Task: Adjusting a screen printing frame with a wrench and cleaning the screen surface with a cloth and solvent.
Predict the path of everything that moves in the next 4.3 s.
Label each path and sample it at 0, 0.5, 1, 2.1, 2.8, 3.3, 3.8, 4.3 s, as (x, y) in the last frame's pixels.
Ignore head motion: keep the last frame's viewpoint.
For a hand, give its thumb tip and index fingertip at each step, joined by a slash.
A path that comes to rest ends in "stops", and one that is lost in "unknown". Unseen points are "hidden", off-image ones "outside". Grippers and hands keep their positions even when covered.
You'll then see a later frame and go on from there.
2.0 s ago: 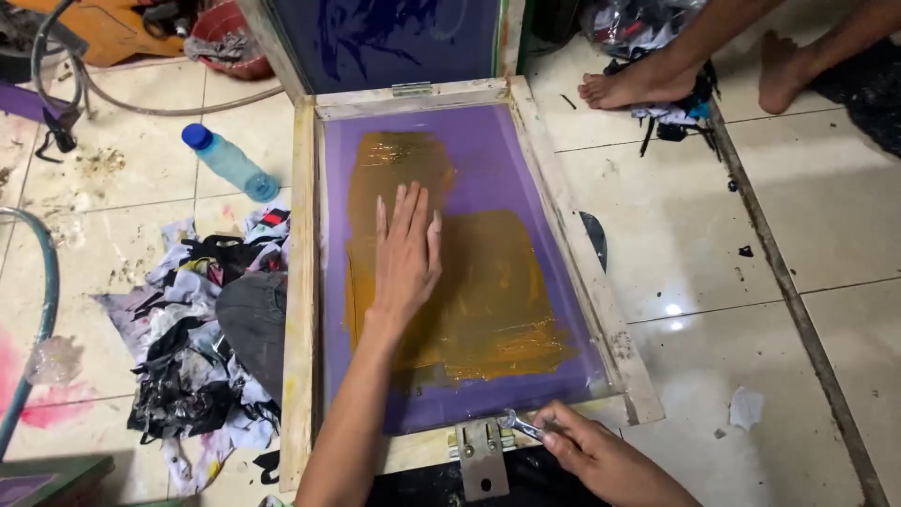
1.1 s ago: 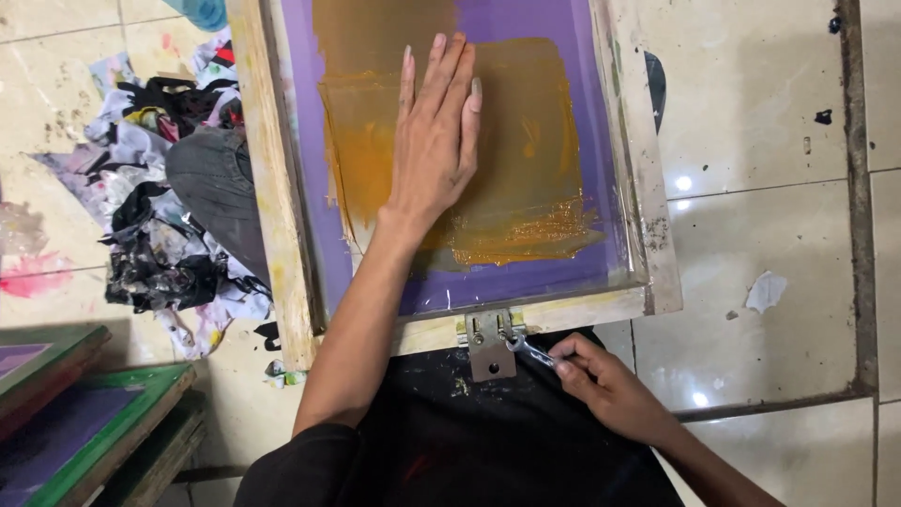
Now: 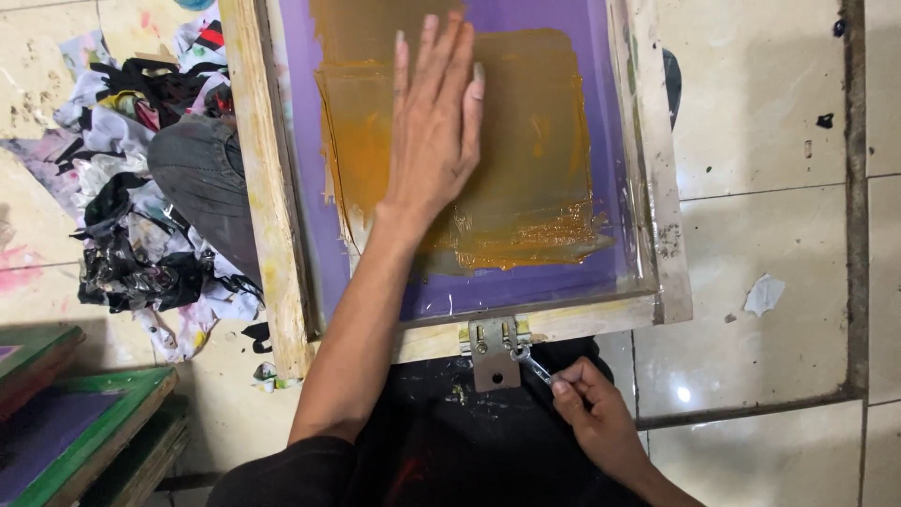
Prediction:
silver wrench: (549, 379) (555, 374) (540, 378) hidden hidden hidden (563, 348) (557, 363)
left hand: (478, 80)/(469, 21) (435, 65)/(414, 5) (446, 68)/(418, 5) (455, 71)/(432, 1) (454, 81)/(428, 7) (453, 88)/(427, 16) (456, 81)/(429, 15) (460, 79)/(436, 16)
right hand: (557, 384)/(560, 398) (563, 381)/(562, 390) (548, 385)/(549, 395) (533, 318)/(551, 303) unknown

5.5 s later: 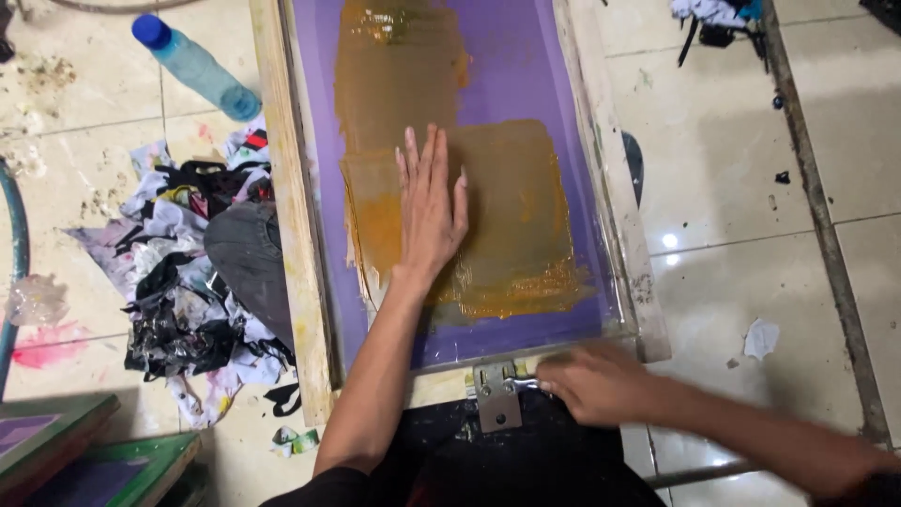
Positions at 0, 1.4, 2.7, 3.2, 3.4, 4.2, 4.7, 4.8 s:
silver wrench: (538, 383) (509, 429) (507, 395) (515, 407) (518, 393) (516, 392) (528, 393) (544, 417)
left hand: (459, 178)/(440, 132) (401, 169)/(390, 137) (404, 165)/(390, 130) (404, 163)/(392, 130) (402, 164)/(390, 130) (410, 161)/(398, 129) stops
right hand: (554, 388)/(560, 404) (540, 387)/(506, 382) (513, 402)/(517, 383) (516, 412)/(503, 374) (524, 399)/(508, 384) (501, 413)/(497, 381) (546, 409)/(514, 395) (554, 426)/(526, 419)

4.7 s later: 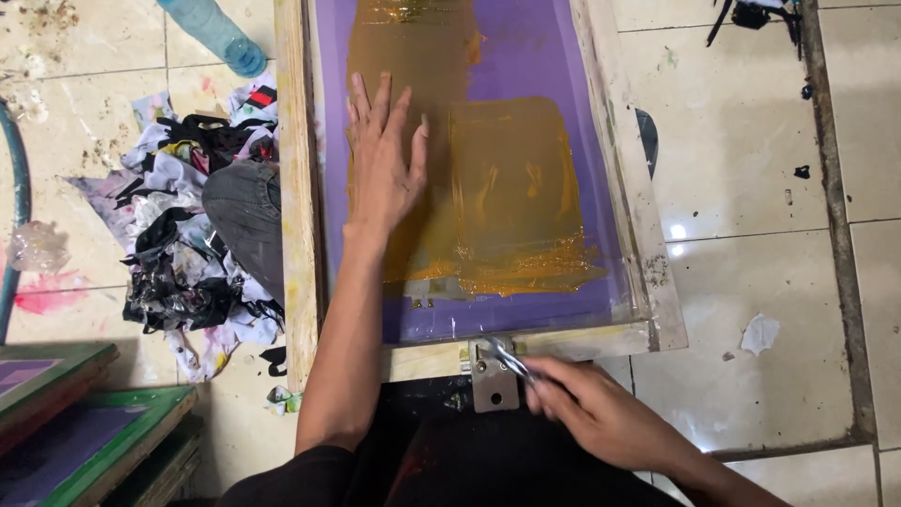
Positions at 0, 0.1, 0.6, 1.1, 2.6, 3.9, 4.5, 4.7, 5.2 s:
silver wrench: (522, 370) (536, 395) (525, 406) (516, 397) (504, 390) (503, 427) (497, 428) (513, 405) (490, 397)
left hand: (421, 125)/(410, 89) (422, 125)/(412, 89) (425, 127)/(414, 87) (440, 137)/(432, 99) (455, 152)/(448, 115) (448, 133)/(441, 95) (456, 136)/(451, 101) (463, 142)/(459, 108) (433, 141)/(425, 101)
right hand: (540, 387)/(509, 372) (546, 405)/(518, 396) (541, 420)/(534, 425) (522, 407)/(528, 414) (512, 405)/(528, 412) (510, 446)/(497, 430) (495, 419)/(469, 434) (511, 403)/(496, 426) (501, 323)/(497, 321)

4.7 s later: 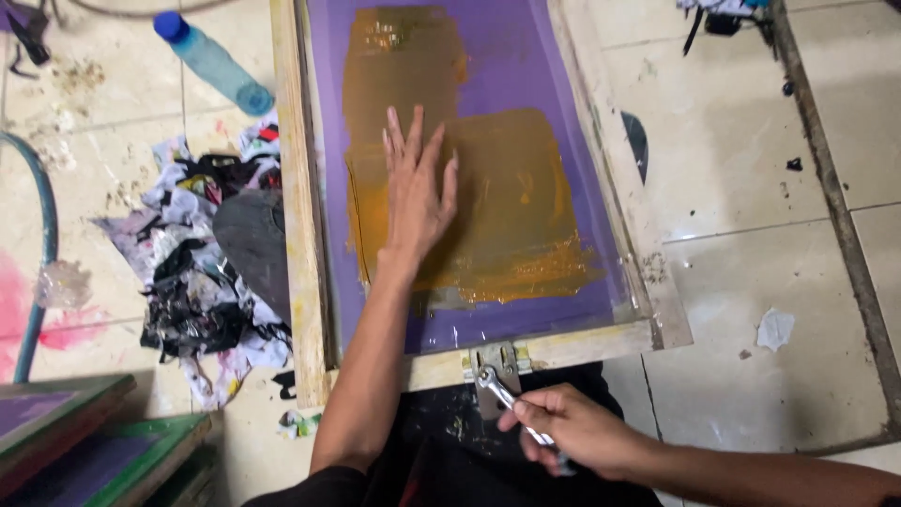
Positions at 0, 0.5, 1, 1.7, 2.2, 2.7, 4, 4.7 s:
silver wrench: (518, 411) (495, 405) (474, 398) (476, 392) (479, 386) (478, 386) hidden hidden
left hand: (450, 158)/(444, 127) (424, 160)/(414, 125) (388, 159)/(378, 128) (401, 155)/(392, 128) (405, 152)/(396, 124) (404, 154)/(395, 127) (403, 150)/(397, 123) (406, 159)/(395, 127)
right hand: (515, 409)/(502, 433) (497, 325)/(494, 326) (503, 377)/(484, 372) (498, 386)/(474, 369) (503, 379)/(470, 369) (490, 386)/(473, 370) (625, 293)/(628, 288) (650, 271)/(652, 262)

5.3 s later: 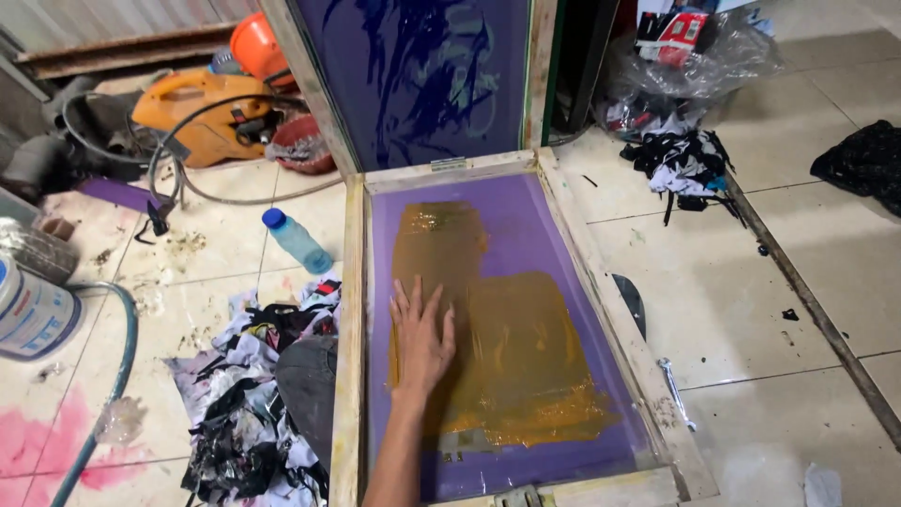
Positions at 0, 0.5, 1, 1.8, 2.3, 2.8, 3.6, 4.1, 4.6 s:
slotted metal bracket plate: (518, 499) (518, 499) outside outside outside outside outside outside outside
left hand: (449, 315)/(441, 288) (454, 307)/(432, 271) (448, 307)/(422, 272) (453, 301)/(426, 271) (430, 303)/(401, 277) (435, 302)/(404, 277) (443, 293)/(407, 270) (441, 291)/(402, 266) (446, 299)/(408, 275)

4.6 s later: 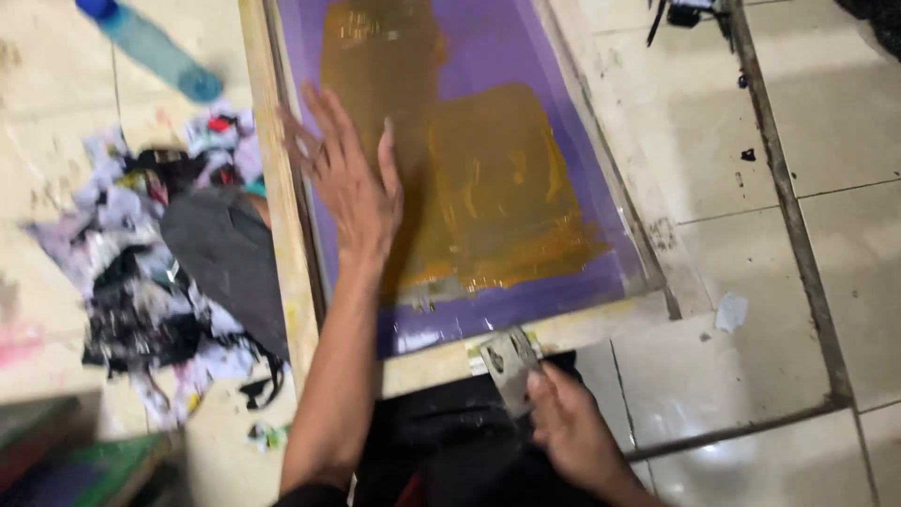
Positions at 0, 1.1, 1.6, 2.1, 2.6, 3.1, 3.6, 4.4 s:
wooden screen printing frame with purple mesh and ochre ink: (439, 141) (447, 128) (449, 141) (448, 139) (448, 132) (450, 135) (474, 138) (481, 137)
slotted metal bracket plate: (512, 370) (516, 359) (530, 379) (537, 374) (538, 375) (536, 379) (565, 367) (572, 373)
left hand: (384, 127)/(325, 89) (396, 120)/(329, 82) (402, 129)/(336, 87) (401, 131)/(338, 88) (407, 132)/(345, 91) (426, 136)/(365, 92) (434, 142)/(371, 99) (445, 168)/(401, 120)
right hand: (525, 375)/(506, 379) (532, 395)/(531, 395) (551, 384)/(546, 392) (561, 380)/(549, 385) (574, 382)/(556, 378) (544, 379)/(552, 406) (573, 368)/(567, 393) (591, 373)/(590, 396)

